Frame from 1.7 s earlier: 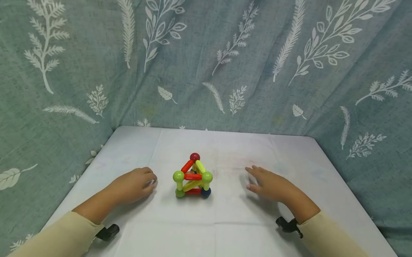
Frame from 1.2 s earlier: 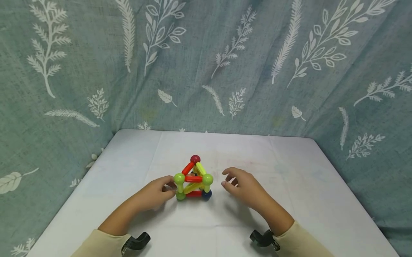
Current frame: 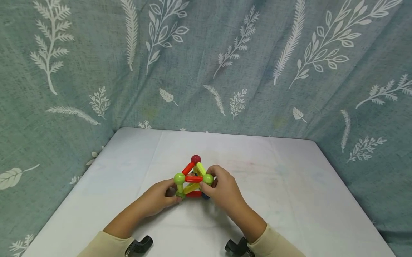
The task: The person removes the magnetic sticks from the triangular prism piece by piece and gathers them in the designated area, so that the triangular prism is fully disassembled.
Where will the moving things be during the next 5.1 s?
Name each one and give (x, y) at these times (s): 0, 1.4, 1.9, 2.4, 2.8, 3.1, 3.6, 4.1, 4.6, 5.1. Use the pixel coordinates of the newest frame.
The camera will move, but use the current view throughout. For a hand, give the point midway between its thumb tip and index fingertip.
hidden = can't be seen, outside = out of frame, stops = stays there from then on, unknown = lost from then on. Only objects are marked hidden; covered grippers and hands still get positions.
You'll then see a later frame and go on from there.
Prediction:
green magnetic ball: (209, 179) (209, 182) (213, 179) (219, 174) (225, 170) (227, 166) (231, 164) stops
right hand: (196, 179) (196, 181) (199, 178) (205, 174) (211, 169) (216, 165) (221, 162) (223, 162) (225, 162) (221, 159)

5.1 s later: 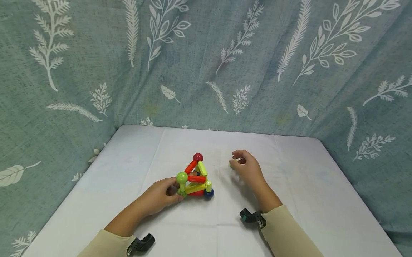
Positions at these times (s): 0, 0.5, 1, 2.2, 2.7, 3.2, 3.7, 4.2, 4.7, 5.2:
short lime magnetic stick: (209, 186) (209, 186) (209, 186) (211, 182) (218, 176) (233, 165) (249, 163) (261, 164) stops
right hand: (223, 157) (204, 184) (200, 190) (203, 184) (211, 178) (227, 166) (241, 165) (255, 166) stops

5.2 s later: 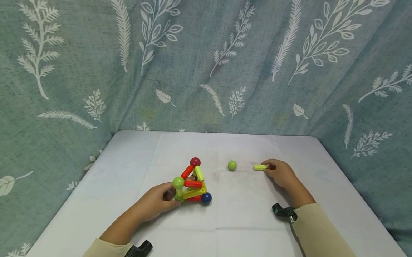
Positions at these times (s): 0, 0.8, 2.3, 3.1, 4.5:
long yellow magnetic stick: (194, 193) (194, 193) (193, 194) (192, 197) (201, 203)
right hand: (255, 167) (255, 164) (193, 194) (190, 199) (200, 198)

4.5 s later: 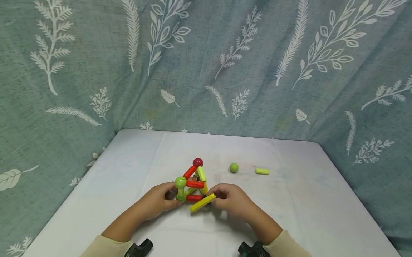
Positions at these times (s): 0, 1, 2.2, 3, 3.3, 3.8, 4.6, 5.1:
long yellow magnetic stick: (203, 203) (237, 183) (282, 172) (297, 172) stops
right hand: (202, 198) (237, 181) (281, 171) (295, 171) (296, 172) (298, 173) (305, 171) (269, 166)

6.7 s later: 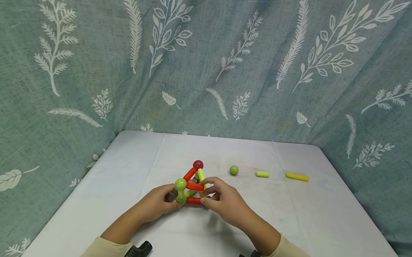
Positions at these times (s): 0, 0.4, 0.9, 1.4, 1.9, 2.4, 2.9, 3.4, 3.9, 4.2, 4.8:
short red magnetic stick: (196, 186) (195, 188) (195, 188) (195, 189) (195, 194) (199, 192) (214, 187) (230, 182) (246, 179) (252, 178) (261, 178)
right hand: (193, 191) (191, 191) (190, 189) (190, 191) (189, 195) (194, 192) (209, 186) (224, 181) (241, 178) (246, 178) (256, 178)

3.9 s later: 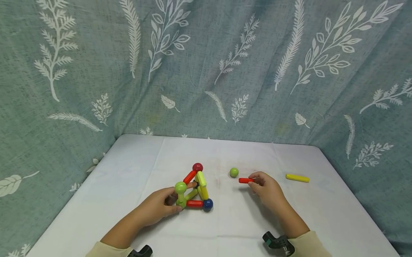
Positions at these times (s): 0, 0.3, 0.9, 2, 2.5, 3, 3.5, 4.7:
short red magnetic stick: (246, 181) (251, 180) (261, 180) stops
short lime magnetic stick: (202, 178) (202, 178) (202, 178) (202, 178) (202, 178) (202, 178) (202, 178) (208, 172)
right hand: (240, 180) (246, 180) (256, 179) (261, 177) (252, 176) (224, 189) (208, 193) (202, 174)

